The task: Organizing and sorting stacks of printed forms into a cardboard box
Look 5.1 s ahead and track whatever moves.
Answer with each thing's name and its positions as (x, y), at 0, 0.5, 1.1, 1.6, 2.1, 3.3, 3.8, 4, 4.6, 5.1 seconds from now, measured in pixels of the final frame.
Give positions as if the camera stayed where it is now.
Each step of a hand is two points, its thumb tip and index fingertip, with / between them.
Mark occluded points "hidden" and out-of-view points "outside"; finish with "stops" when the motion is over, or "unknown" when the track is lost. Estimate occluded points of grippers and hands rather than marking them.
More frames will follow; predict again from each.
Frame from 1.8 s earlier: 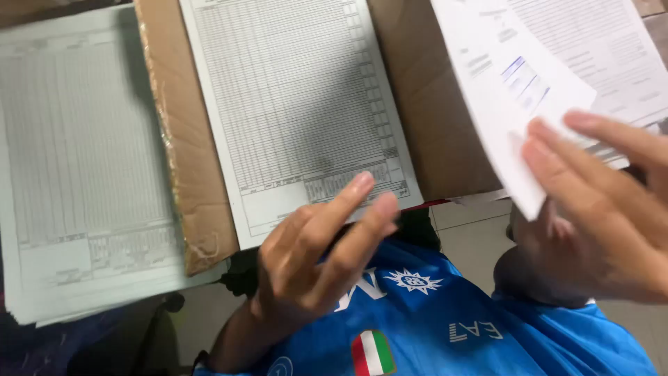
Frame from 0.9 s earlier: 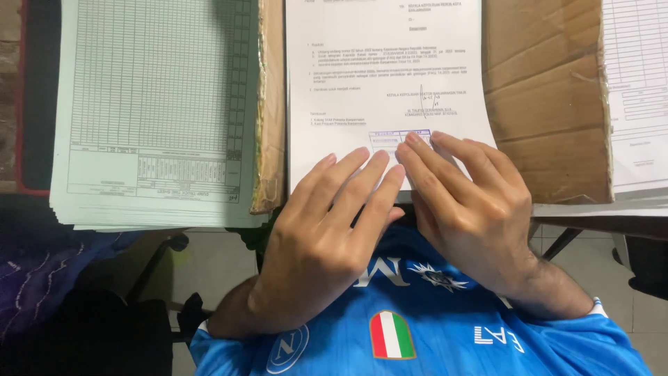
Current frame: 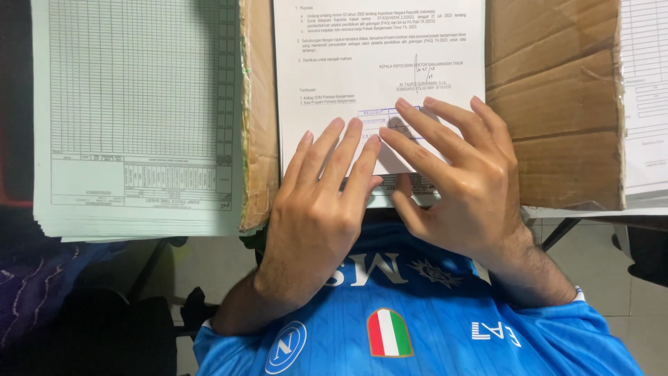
white letter with purple stamp: (380, 52) (381, 49) (379, 54) (378, 55) (379, 59) (375, 40) (371, 27) stops
left hand: (379, 174)/(376, 135) (374, 171)/(373, 134) (381, 176)/(370, 144) (387, 137)/(383, 72) (404, 145)/(398, 73) (413, 160)/(373, 70) (407, 235)/(420, 155) outside/(310, 365) (229, 189)/(155, 134) (128, 220)/(99, 133)
right hand: (397, 171)/(386, 132) (393, 169)/(384, 136) (396, 174)/(386, 149) (392, 176)/(390, 151) (428, 181)/(414, 97) (447, 142)/(359, 24) (429, 92)/outside (428, 94)/outside (447, 86)/outside (439, 85)/outside

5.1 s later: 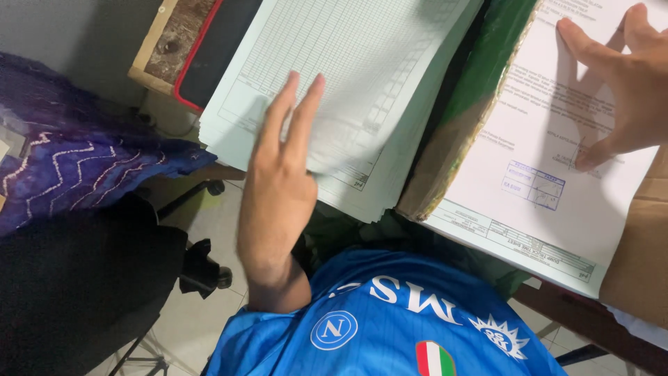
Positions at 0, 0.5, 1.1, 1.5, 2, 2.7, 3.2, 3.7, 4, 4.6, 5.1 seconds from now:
pale green time sheet: (350, 63) (354, 63) (350, 63) (352, 49) (565, 124) (575, 150) (557, 133) (555, 129) (553, 130) (552, 130) (560, 119)
left hand: (277, 162)/(319, 85) (280, 147)/(314, 154) (301, 173)/(326, 165) (291, 132)/(306, 129) (516, 233)/(532, 249) (582, 292)/(556, 286) (499, 282)/(536, 214) (499, 269)/(532, 209) (499, 268)/(529, 207) (529, 277)/(527, 204) (537, 244)/(584, 182)
right hand: (575, 172)/(570, 16) (570, 174)/(559, 24) (569, 173)/(557, 26) (571, 173)/(561, 23) (666, 157)/outside (566, 335)/(568, 221) (540, 309)/(550, 207) (541, 296)/(551, 202) (539, 298)/(546, 204) (536, 291)/(545, 207) (544, 303)/(561, 221)

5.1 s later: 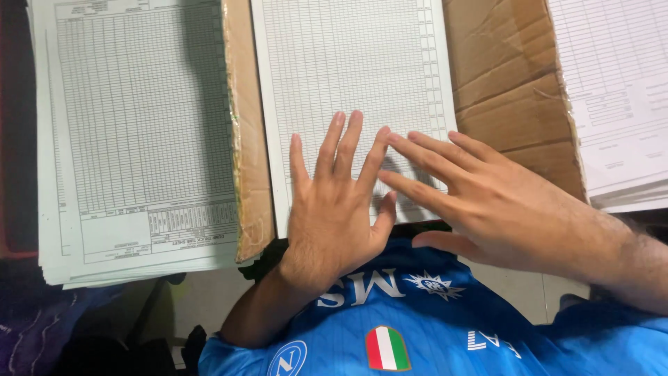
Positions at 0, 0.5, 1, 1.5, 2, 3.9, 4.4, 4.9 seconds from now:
white form with ruled table: (616, 78) (616, 78) (616, 78) (624, 61) (614, 74) (585, 107) (469, 102) (361, 107)
left hand: (391, 197)/(389, 127) (407, 201)/(398, 127) (408, 200)/(403, 125) (408, 201)/(402, 126) (408, 200)/(403, 125) (412, 199)/(394, 128) (371, 212)/(373, 212) (351, 223)/(364, 209)
right hand: (420, 245)/(378, 175) (621, 171)/(657, 209) (607, 166)/(630, 114) (599, 135)/(644, 89) (649, 145)/(666, 135) (599, 234)/(665, 205) (446, 245)/(438, 218) (371, 230)/(364, 221)

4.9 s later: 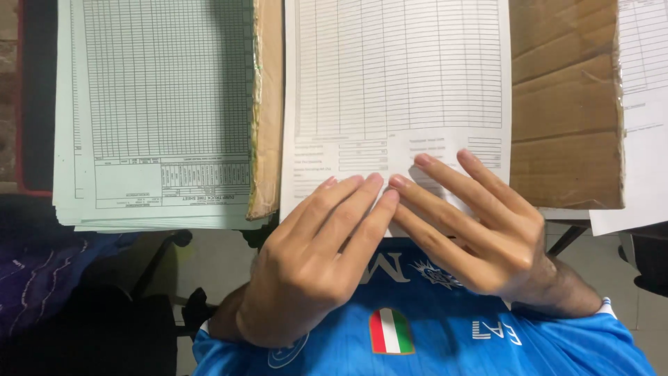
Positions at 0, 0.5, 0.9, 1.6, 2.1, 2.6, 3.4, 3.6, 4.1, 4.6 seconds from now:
white form with ruled table: (399, 84) (390, 79) (388, 73) (389, 73) (390, 73) (389, 72) (389, 75) (389, 75) (389, 76) (384, 72)
left hand: (378, 204)/(393, 192) (389, 229)/(384, 164) (380, 215)/(381, 161) (380, 207)/(383, 161) (370, 201)/(383, 164) (378, 219)/(386, 163) (387, 217)/(375, 139) (387, 216)/(379, 140) (387, 201)/(383, 143) (401, 164)/(380, 88)
right hand: (396, 214)/(390, 204) (385, 219)/(393, 178) (389, 211)/(396, 175) (388, 210)/(396, 180) (385, 211)/(396, 181) (389, 214)/(396, 168) (392, 216)/(399, 142) (392, 216)/(399, 142) (394, 207)/(398, 142) (403, 182)/(403, 144)

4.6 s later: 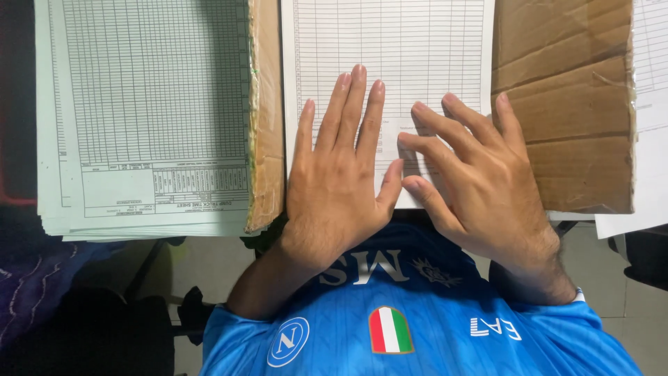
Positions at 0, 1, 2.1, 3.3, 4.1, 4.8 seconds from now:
pale green time sheet: (157, 86) (157, 86) (118, 115) (402, 74) (404, 59) (403, 58)
left hand: (402, 161)/(381, 82) (358, 293)/(372, 258) (130, 222)/(129, 155) (428, 198)/(438, 181) (418, 220)/(414, 138) (426, 215)/(410, 129)
right hand: (405, 181)/(405, 141) (368, 161)/(372, 85) (363, 177)/(361, 98) (548, 173)/outside (450, 207)/(448, 168) (431, 203)/(432, 160)

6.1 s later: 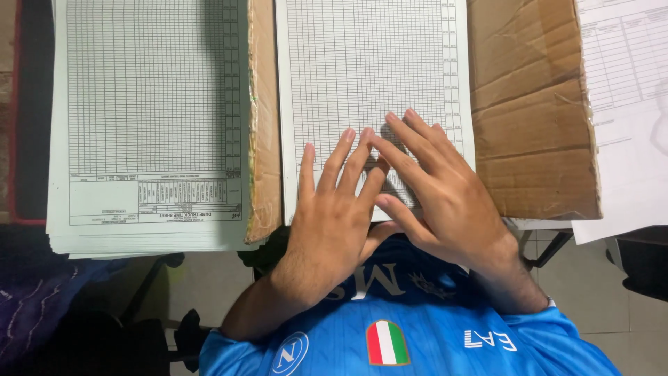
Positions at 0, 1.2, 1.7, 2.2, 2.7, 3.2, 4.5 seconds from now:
pale green time sheet: (374, 86) (395, 71) (395, 71) (395, 71) (395, 71) hidden hidden
white form with wheel watermark: (628, 84) (628, 84) (667, 101) (652, 135) (514, 109) (377, 112) (375, 90)
left hand: (399, 225)/(378, 169) (408, 240)/(407, 142) (407, 244)/(403, 142) (440, 215)/(419, 122) (465, 250)/(466, 240) (382, 247)/(392, 236) (374, 220)/(377, 176)
right hand: (378, 198)/(375, 136) (588, 248)/(622, 187) outside (625, 278)/outside (547, 262)/(555, 233) (453, 220)/(436, 216) (433, 191)/(418, 191)

